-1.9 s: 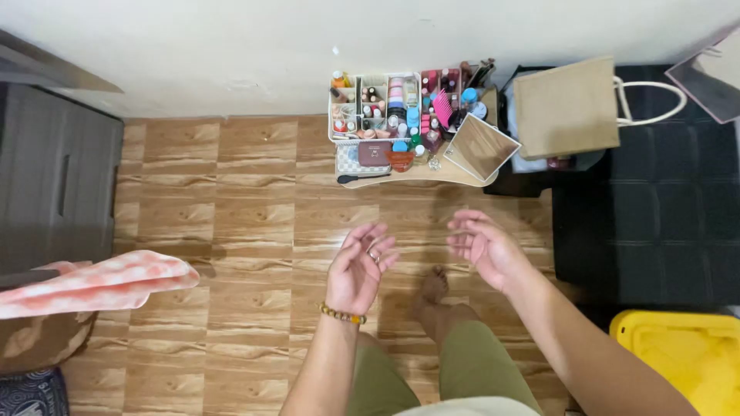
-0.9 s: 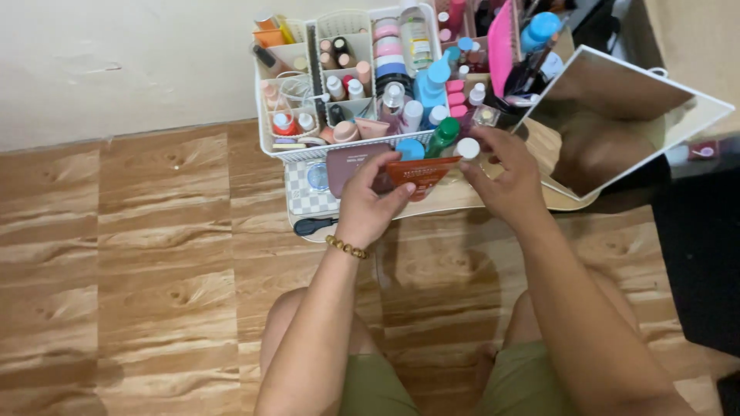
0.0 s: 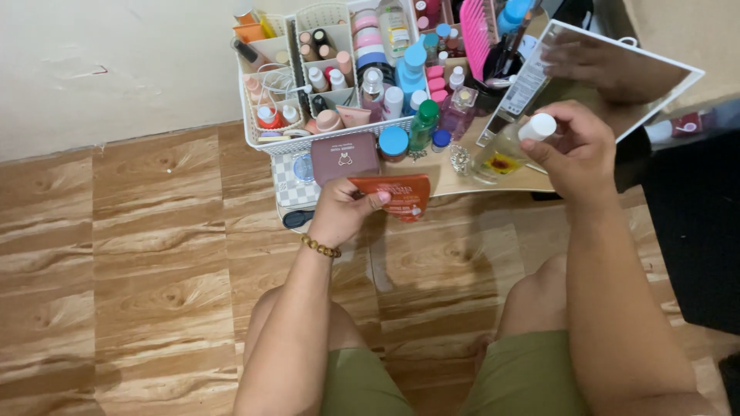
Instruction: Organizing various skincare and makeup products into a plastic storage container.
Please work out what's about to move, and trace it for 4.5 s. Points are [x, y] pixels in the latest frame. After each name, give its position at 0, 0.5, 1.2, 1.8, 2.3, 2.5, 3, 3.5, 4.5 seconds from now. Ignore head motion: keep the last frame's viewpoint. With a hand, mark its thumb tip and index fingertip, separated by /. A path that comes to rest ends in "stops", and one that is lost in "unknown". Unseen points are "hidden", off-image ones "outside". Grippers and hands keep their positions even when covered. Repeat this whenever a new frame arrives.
orange-red tube: [398, 195] [422, 235] [401, 243] [397, 242] stops
clear yellow oil bottle with white cap: [509, 150] [464, 221] [436, 242] [437, 234] stops
orange jar with light blue lid: [393, 143] [393, 143] [393, 143] [393, 143] [387, 136] [387, 137] [391, 151] [352, 139] [208, 43]
small bottle with dark blue cap: [441, 140] [441, 140] [441, 140] [441, 140] [441, 140] [431, 138] [430, 145] [393, 134] [300, 17]
left hand: [387, 196]/[388, 190] [418, 235]/[415, 227] [386, 257]/[386, 246] [402, 241]/[403, 228] [390, 166]/[388, 144] [389, 162]/[389, 145] [403, 163]/[390, 144] [369, 144]/[339, 115] [219, 41]/[185, 23]
right hand: [522, 144]/[537, 121] [478, 228]/[478, 209] [447, 243]/[438, 233] [440, 190]/[443, 187] [436, 153]/[440, 129] [433, 151]/[439, 129] [425, 155]/[437, 144] [398, 147]/[402, 113] [315, 27]/[308, 5]

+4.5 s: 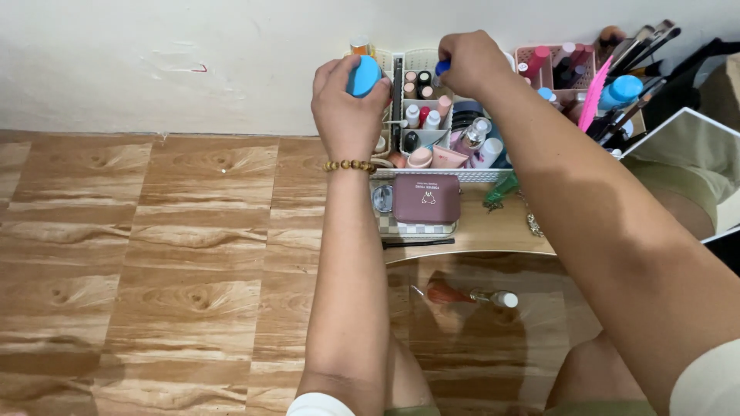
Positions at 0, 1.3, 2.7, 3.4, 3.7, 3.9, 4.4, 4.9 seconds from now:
orange jar with light blue lid: [363, 77] [360, 86] [501, 33] [467, 52] [475, 58] stops
small bottle with dark blue cap: [443, 69] hidden [442, 93] stops
green bottle: [501, 191] [501, 191] [501, 191] [501, 191] [501, 191] [501, 191] [523, 174] [496, 156]
left hand: [382, 79]/[356, 58] [380, 96]/[345, 68] [417, 90]/[404, 63] [436, 90]/[423, 59] [438, 88]/[429, 58] [467, 108]/[465, 93] [460, 113]/[466, 97] [530, 166]/[529, 123]
right hand: [444, 79]/[443, 59] [401, 113]/[364, 62] [505, 60]/[522, 41] [480, 61]/[459, 37] [499, 37]/[511, 17] [550, 130]/[540, 109] [556, 177]/[554, 137] [582, 181]/[595, 153]

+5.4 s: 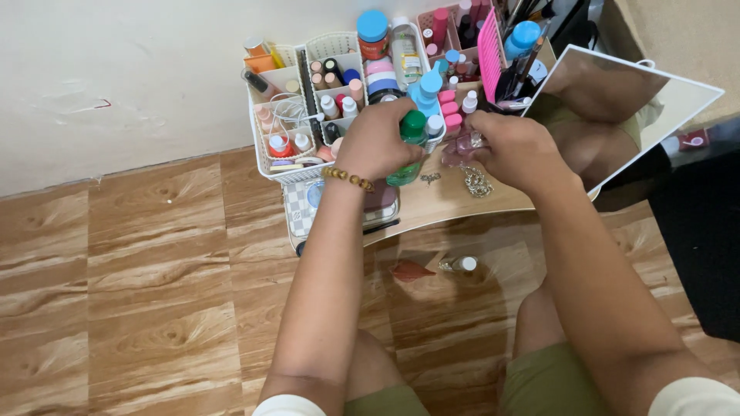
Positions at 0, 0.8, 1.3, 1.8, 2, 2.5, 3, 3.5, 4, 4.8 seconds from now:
purple perfume bottle: [462, 146] [440, 146] [437, 147] stops
silver chain jewelry: [476, 181] [476, 181] [476, 181] [441, 193] [430, 186] hidden hidden hidden [430, 190] [430, 190]
white-framed mirror: [613, 116] [613, 116] [613, 116] [613, 116] [613, 116] [623, 118] [614, 158] [604, 165] outside outside
left hand: [420, 155]/[420, 118] [415, 147]/[418, 132] [456, 151]/[452, 136] [430, 145]/[429, 136] [423, 145]/[423, 134] [538, 153]/[542, 124] [533, 151]/[529, 101] [543, 181]/[534, 169] [522, 137]/[530, 85] [515, 133]/[523, 90]
right hand: [471, 157]/[472, 125] [448, 157]/[445, 121] [483, 174]/[482, 157] [452, 202]/[434, 184] [449, 191]/[441, 175] [685, 89]/[728, 78] [662, 149]/[672, 133] [608, 195]/[601, 147] [716, 123]/[723, 121] [707, 84]/[730, 80]

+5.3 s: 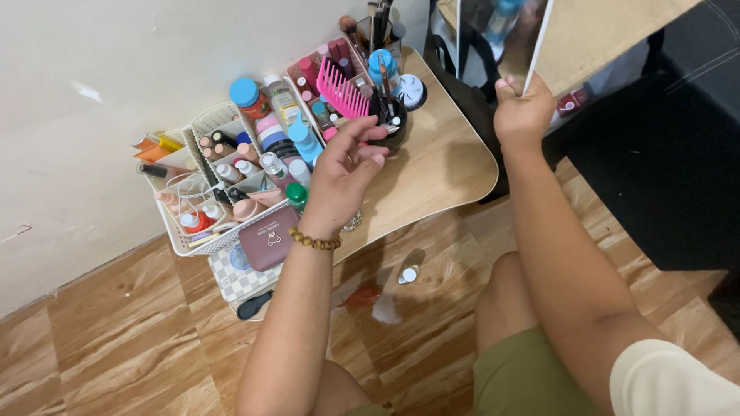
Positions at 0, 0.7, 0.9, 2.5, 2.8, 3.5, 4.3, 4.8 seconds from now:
white-framed mirror: [504, 32] [474, 53] [483, 50] hidden hidden hidden hidden hidden
left hand: [379, 159]/[373, 120] [381, 153]/[373, 114] [383, 159]/[373, 118] [612, 63]/[599, 3] [610, 82]/[597, 35] [579, 109]/[572, 62] [346, 241]/[346, 233] [355, 317]/[358, 305]
right hand: [501, 81]/[510, 75] [493, 77]/[523, 39] [518, 64]/[544, 16] unknown

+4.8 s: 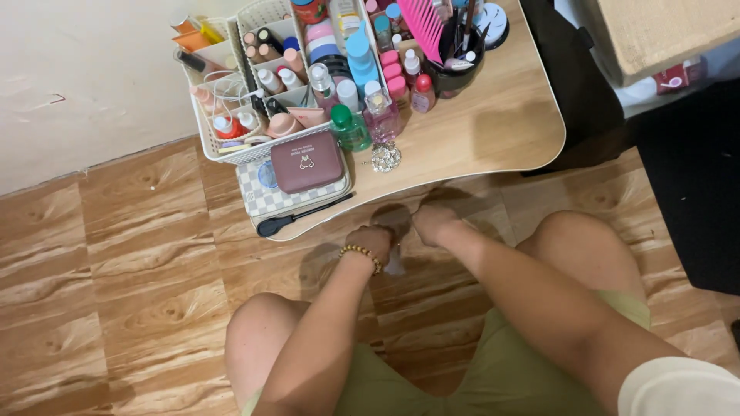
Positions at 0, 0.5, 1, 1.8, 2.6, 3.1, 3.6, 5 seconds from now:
orange-red tube: [392, 237] [427, 239] [458, 110] [434, 92] [428, 86] stops
clear yellow oil bottle with white cap: [454, 212] [481, 196] [504, 95] [490, 80] [472, 77] [473, 81] [477, 63] [477, 63]
left hand: [381, 254]/[386, 243] [411, 244]/[422, 224] [452, 123]/[451, 100] [420, 77]/[435, 62] [404, 107]/[424, 66] [407, 101]/[427, 66] [414, 102]/[431, 69] [421, 86]/[432, 41]
right hand: [429, 231]/[427, 228] [496, 190]/[494, 165] [501, 94]/[509, 66] [482, 90]/[484, 52] [467, 121]/[469, 77] [454, 125]/[462, 83] [491, 67]/[495, 49] outside

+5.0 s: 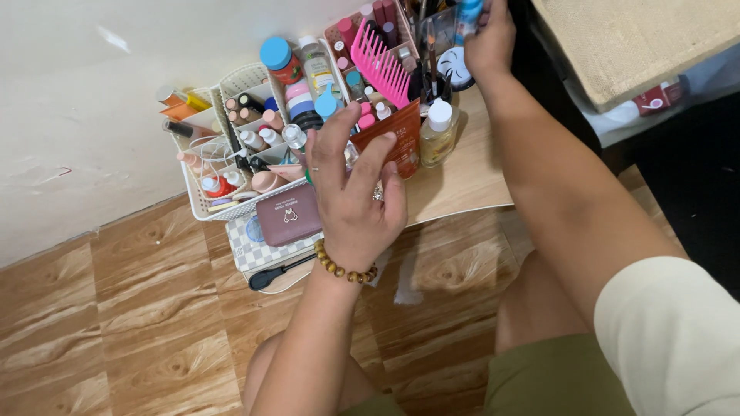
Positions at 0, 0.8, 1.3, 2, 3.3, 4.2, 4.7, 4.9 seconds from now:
clear yellow oil bottle with white cap: [437, 134] [445, 146] [450, 153] stops
silver chain jewelry: [377, 216] [377, 216] [377, 216] [372, 219] [362, 222] stops
light blue capped bottle: [468, 16] [472, 42] stops
mauve zip case with bear print: [289, 215] [289, 215] [289, 215] [289, 215] [293, 231] [301, 230] stops
left hand: [385, 169]/[387, 136] [415, 211]/[408, 188] [376, 229]/[366, 226] [348, 238]/[356, 226] [301, 253]/[285, 212] [258, 233]/[255, 224] [277, 255]/[262, 224] [275, 257]/[263, 229]
right hand: [469, 27]/[483, 2] [433, 177]/[452, 134] [441, 216]/[465, 202] [384, 228]/[389, 212] [356, 251]/[355, 240] [336, 260]/[334, 253] [334, 244]/[337, 241] [336, 246]/[332, 234]

